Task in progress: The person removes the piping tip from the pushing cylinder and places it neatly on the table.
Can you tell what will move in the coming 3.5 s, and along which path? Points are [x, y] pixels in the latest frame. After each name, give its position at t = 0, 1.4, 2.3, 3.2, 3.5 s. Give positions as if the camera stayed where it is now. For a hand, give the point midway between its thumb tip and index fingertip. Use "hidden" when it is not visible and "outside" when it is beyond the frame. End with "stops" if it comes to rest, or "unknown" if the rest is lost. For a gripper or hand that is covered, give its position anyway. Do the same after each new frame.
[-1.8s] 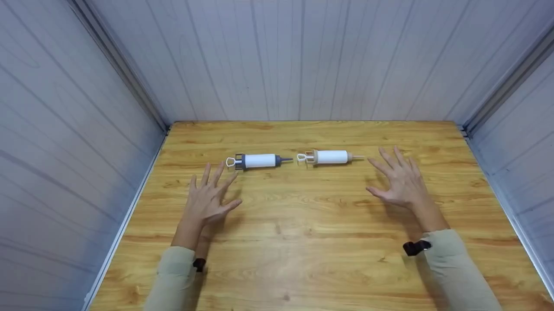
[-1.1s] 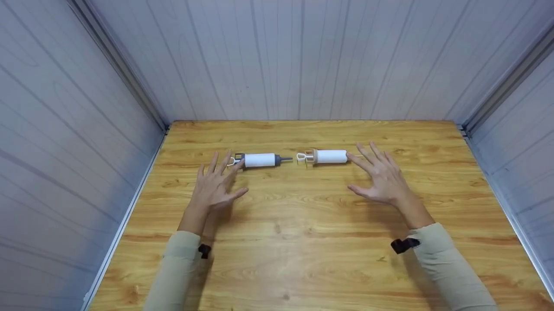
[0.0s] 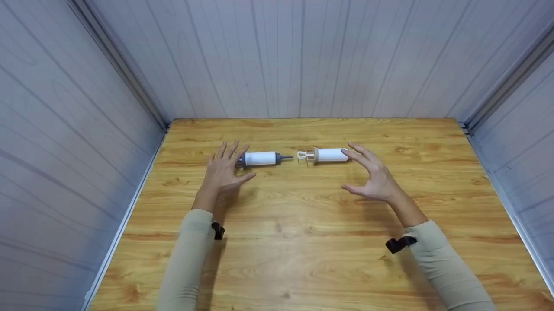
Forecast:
left hand: [249, 158] [254, 163] [253, 167] [248, 169] [249, 170]
right hand: [340, 167] [341, 166] [341, 168] [334, 176] [331, 178]

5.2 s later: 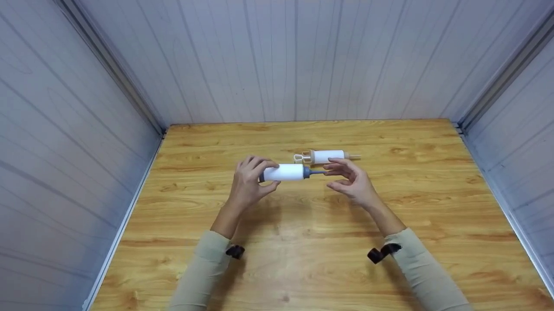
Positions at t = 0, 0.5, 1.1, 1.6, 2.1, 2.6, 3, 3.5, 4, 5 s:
white piping cylinder with grey collar: [282, 172] [289, 174] [294, 177] stops
grey piping tip: [310, 172] [317, 174] [323, 178] [326, 180] [326, 181] [325, 183] [325, 181] [327, 184] [327, 183] [326, 179]
left hand: [276, 172] [282, 174] [288, 177] stops
right hand: [326, 171] [320, 173] [316, 177] [320, 179] [319, 180] [319, 182] [317, 181] [320, 184] [322, 184] [320, 178]

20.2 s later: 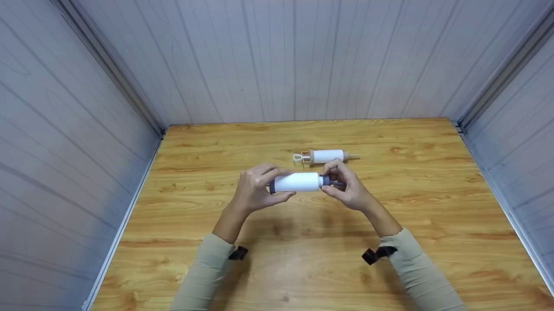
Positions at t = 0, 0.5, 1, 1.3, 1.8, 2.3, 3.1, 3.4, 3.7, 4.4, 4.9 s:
white piping cylinder with grey collar: [294, 182] [294, 181] [294, 181] [292, 181] [289, 181] [284, 180] [273, 181] [267, 180] [264, 180] stops
left hand: [290, 182] [290, 181] [289, 181] [288, 181] [283, 180] [279, 179] [268, 180] [262, 180] [258, 179] stops
right hand: [321, 180] [321, 181] [320, 179] [322, 178] [325, 176] [325, 175] [328, 176] [332, 175] stops

